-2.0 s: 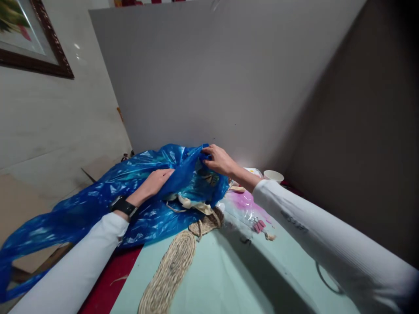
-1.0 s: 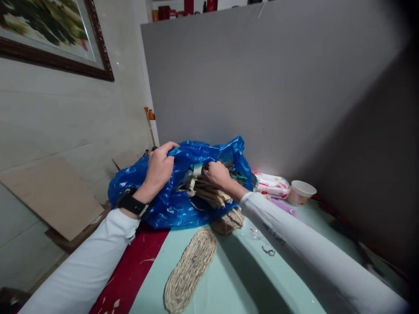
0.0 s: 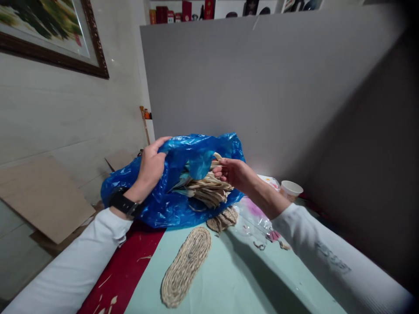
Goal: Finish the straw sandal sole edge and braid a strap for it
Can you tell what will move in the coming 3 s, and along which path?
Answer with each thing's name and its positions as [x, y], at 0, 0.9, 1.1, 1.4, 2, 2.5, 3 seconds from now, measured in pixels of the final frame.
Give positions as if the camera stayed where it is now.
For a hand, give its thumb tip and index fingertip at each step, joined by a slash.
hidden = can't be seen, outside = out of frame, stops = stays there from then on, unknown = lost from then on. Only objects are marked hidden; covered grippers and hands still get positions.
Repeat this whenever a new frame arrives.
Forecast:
blue plastic bag: [176, 176] [176, 179] [177, 182] [189, 189] [177, 178] [203, 193] [233, 235]
long pale corn husk strip: [217, 162] [320, 299] outside outside outside outside outside
short curled corn husk piece: hidden [363, 263] outside outside outside outside outside
right hand: [220, 161]/[213, 165] [406, 313]/[368, 311] outside outside outside outside outside

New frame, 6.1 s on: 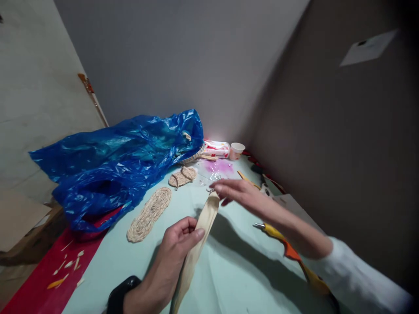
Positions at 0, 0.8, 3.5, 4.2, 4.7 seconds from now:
long pale corn husk strip: [198, 242] [233, 247] [218, 256] [205, 248] [214, 248]
white-handled scissors: hidden hidden [268, 194] [267, 194] [287, 191]
left hand: [206, 228]/[204, 232] [219, 275]/[197, 286] [248, 230]/[237, 240] [234, 213]/[230, 223] [253, 210]/[245, 221]
right hand: [213, 187]/[208, 194] [263, 202]/[258, 204] [262, 198]/[263, 200] [264, 200]/[270, 194] [295, 198]/[287, 188]

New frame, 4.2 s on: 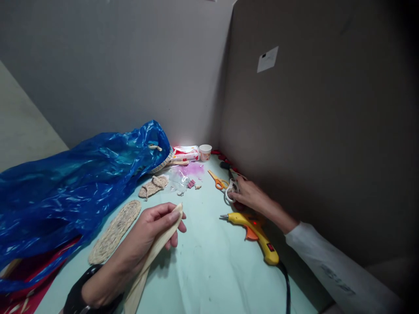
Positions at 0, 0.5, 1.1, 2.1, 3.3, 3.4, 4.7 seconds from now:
long pale corn husk strip: [156, 249] [160, 246] [201, 217] [211, 214] [208, 224] [206, 230] [171, 269]
white-handled scissors: [232, 188] [241, 180] [263, 214] [266, 207] [269, 204] [258, 196] [245, 194]
yellow hot glue gun: [255, 232] [255, 232] [255, 232] [255, 232] [255, 232] [255, 232] [247, 223]
left hand: [184, 210]/[184, 220] [197, 204]/[194, 215] [234, 183]/[233, 187] [237, 179]/[231, 187] [244, 189]/[242, 195] [238, 188]/[239, 193] [172, 207]/[186, 206]
right hand: [230, 193]/[235, 186] [245, 185]/[243, 178] [265, 238]/[248, 206] [269, 227]/[257, 202] [262, 208]/[256, 202] [264, 201]/[259, 191] [279, 260]/[274, 251]

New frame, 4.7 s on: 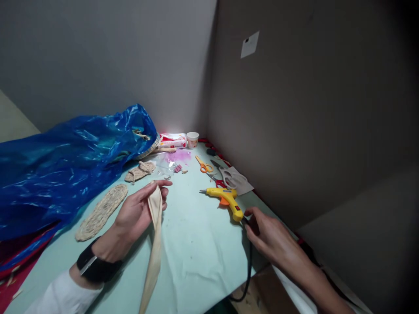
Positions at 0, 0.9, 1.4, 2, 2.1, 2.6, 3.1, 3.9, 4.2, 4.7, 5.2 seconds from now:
long pale corn husk strip: [156, 235] [157, 219] [152, 221] [157, 218] [157, 218] [159, 218] [160, 218] [157, 221] [158, 217] [148, 222] [149, 216]
yellow hot glue gun: [227, 199] [212, 194] stops
left hand: [157, 186]/[169, 184] [152, 178]/[148, 176] [156, 189]/[154, 190] [154, 191]/[154, 194] [154, 192]/[153, 196] [156, 193]/[154, 200] [157, 193]/[155, 200] [155, 196]/[148, 204] [152, 189]/[151, 197] [151, 187]/[147, 197] [146, 183]/[146, 193]
right hand: [249, 225]/[246, 219] [145, 188]/[156, 189] [150, 188]/[159, 188] [152, 191]/[157, 192] [153, 192]/[157, 192] [152, 194]/[154, 196] [152, 192]/[157, 194] [150, 195]/[154, 197] [150, 188]/[152, 192] [151, 188]/[153, 190] [153, 180]/[162, 187]

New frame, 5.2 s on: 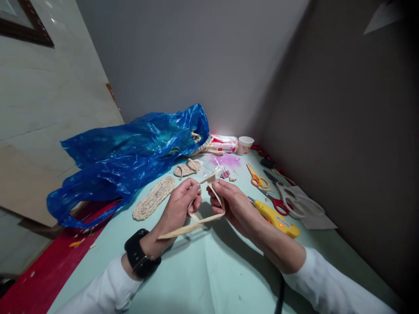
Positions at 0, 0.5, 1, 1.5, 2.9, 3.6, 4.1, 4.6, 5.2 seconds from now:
long pale corn husk strip: [200, 222] [207, 216] [207, 179] [205, 220] [226, 211] [234, 218] [222, 222] [202, 225] [201, 224]
left hand: [201, 184]/[198, 194] [193, 174]/[190, 186] [189, 173]/[188, 182] [202, 182]/[198, 189] [203, 186]/[198, 200] [205, 191]/[207, 200] [199, 185]/[197, 198] [203, 187]/[194, 198] [205, 196]/[199, 198]
right hand: [210, 182]/[216, 192] [206, 193]/[209, 195] [215, 181]/[221, 191] [201, 197]/[201, 192] [214, 199]/[210, 205] [207, 192]/[217, 199] [206, 195]/[219, 204] [200, 197]/[205, 204] [201, 197]/[207, 203]

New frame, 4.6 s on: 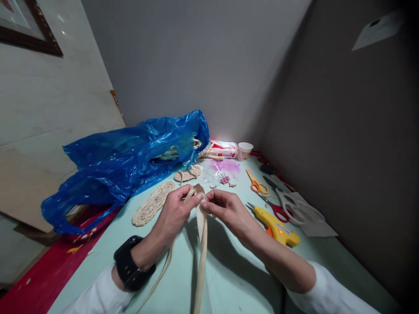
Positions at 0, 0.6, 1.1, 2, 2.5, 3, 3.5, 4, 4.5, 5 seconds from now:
long pale corn husk strip: [202, 231] [201, 230] [203, 231] [209, 230] [200, 235] [169, 205] [193, 221] [194, 226] [191, 237] [217, 232]
left hand: [203, 193]/[194, 203] [205, 202]/[199, 203] [206, 203]/[203, 204] [199, 204]/[198, 198] [193, 184]/[188, 191] [152, 164]/[150, 175] [185, 174]/[181, 188] [201, 186]/[196, 196] [198, 188]/[199, 196] [203, 194]/[200, 192]
right hand: [200, 203]/[204, 209] [201, 202]/[207, 209] [204, 206]/[208, 212] [203, 198]/[205, 204] [194, 211]/[198, 213] [184, 249]/[186, 257] [204, 192]/[202, 195] [203, 200]/[206, 208] [197, 212]/[193, 209] [200, 198]/[200, 194]

